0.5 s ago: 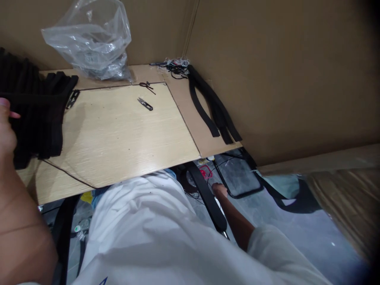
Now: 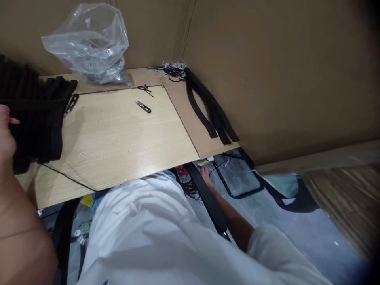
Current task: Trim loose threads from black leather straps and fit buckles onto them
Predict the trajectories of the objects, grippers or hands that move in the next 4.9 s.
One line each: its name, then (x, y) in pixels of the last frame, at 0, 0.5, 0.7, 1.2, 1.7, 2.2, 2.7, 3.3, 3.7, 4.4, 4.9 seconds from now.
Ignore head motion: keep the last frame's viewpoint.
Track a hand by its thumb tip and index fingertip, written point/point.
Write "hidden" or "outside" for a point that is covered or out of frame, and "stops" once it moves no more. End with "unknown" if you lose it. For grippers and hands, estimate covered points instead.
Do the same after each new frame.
long curved black strap: hidden outside outside (60, 81) (42, 75) (45, 55) (8, 23) (66, 53) (66, 67) (38, 36) (71, 51)
thin black cord: hidden (68, 176) (76, 173) (101, 157) (107, 151) (111, 152) (112, 153) (114, 155) (115, 155) stops

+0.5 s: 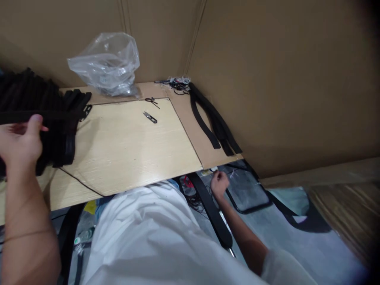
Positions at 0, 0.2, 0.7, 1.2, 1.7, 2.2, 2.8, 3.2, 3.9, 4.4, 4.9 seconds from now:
long curved black strap: (24, 116) (1, 112) (83, 96) (67, 90) (73, 75) (49, 52) (90, 73) (89, 84) (70, 61) (94, 72) (74, 72)
thin black cord: (77, 180) (85, 177) (111, 163) (116, 157) (120, 158) (120, 159) (122, 162) (123, 162) (125, 161) stops
left hand: (45, 117)/(44, 125) (60, 120)/(57, 129) (113, 110)/(99, 124) (112, 107)/(109, 118) (113, 110)/(115, 114) (115, 111)/(115, 110) (114, 112)/(115, 114) (111, 110)/(112, 112) (111, 112)/(117, 110) (109, 111)/(112, 113) (110, 109)/(108, 113)
right hand: (221, 169)/(216, 171) (224, 161)/(220, 164) (181, 170)/(183, 175) (117, 118)/(115, 108) (119, 114)/(115, 100) (113, 112)/(123, 117) (118, 105)/(124, 115) (111, 114)/(119, 118) (115, 108)/(113, 119) (119, 106)/(118, 127) (114, 108)/(118, 121)

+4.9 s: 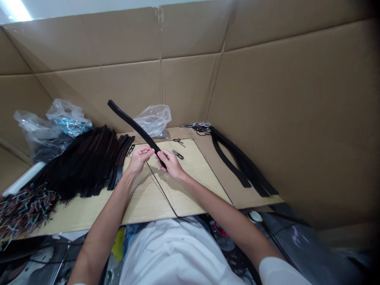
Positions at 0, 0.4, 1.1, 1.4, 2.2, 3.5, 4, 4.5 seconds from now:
long curved black strap: (140, 131) (146, 133) (151, 137) (135, 133) (142, 125) (148, 133) (148, 144) (144, 135)

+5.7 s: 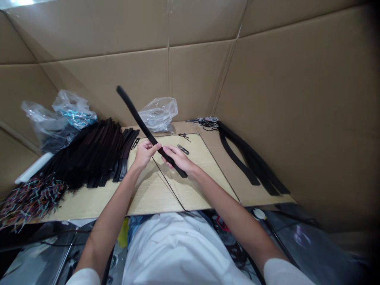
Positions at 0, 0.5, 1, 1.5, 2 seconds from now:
long curved black strap: (148, 135) (159, 134) (158, 139) (149, 134) (144, 127)
right hand: (162, 148)/(160, 154) (163, 147)/(163, 138) (165, 149)/(165, 147) (164, 149)/(162, 142) (164, 148)/(163, 155)

